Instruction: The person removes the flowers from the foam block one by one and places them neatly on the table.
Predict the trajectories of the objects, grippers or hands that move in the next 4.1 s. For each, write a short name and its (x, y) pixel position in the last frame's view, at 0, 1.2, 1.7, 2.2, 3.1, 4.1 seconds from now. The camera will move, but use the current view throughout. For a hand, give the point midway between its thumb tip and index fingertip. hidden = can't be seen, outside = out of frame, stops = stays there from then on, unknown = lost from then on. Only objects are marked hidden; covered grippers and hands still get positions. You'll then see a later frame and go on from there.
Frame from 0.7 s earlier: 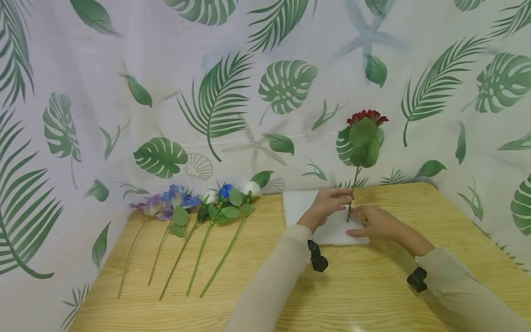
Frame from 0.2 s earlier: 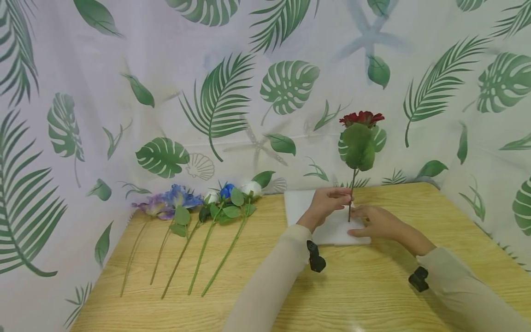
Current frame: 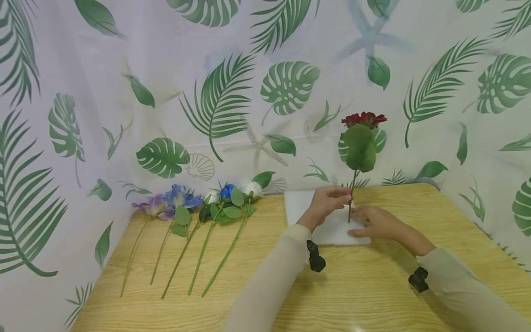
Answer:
red artificial flower with leafy stem: (358, 160) (359, 164) (358, 162) (358, 144) (333, 156) (277, 175)
left hand: (353, 192) (354, 194) (354, 191) (353, 180) (323, 189) (274, 205)

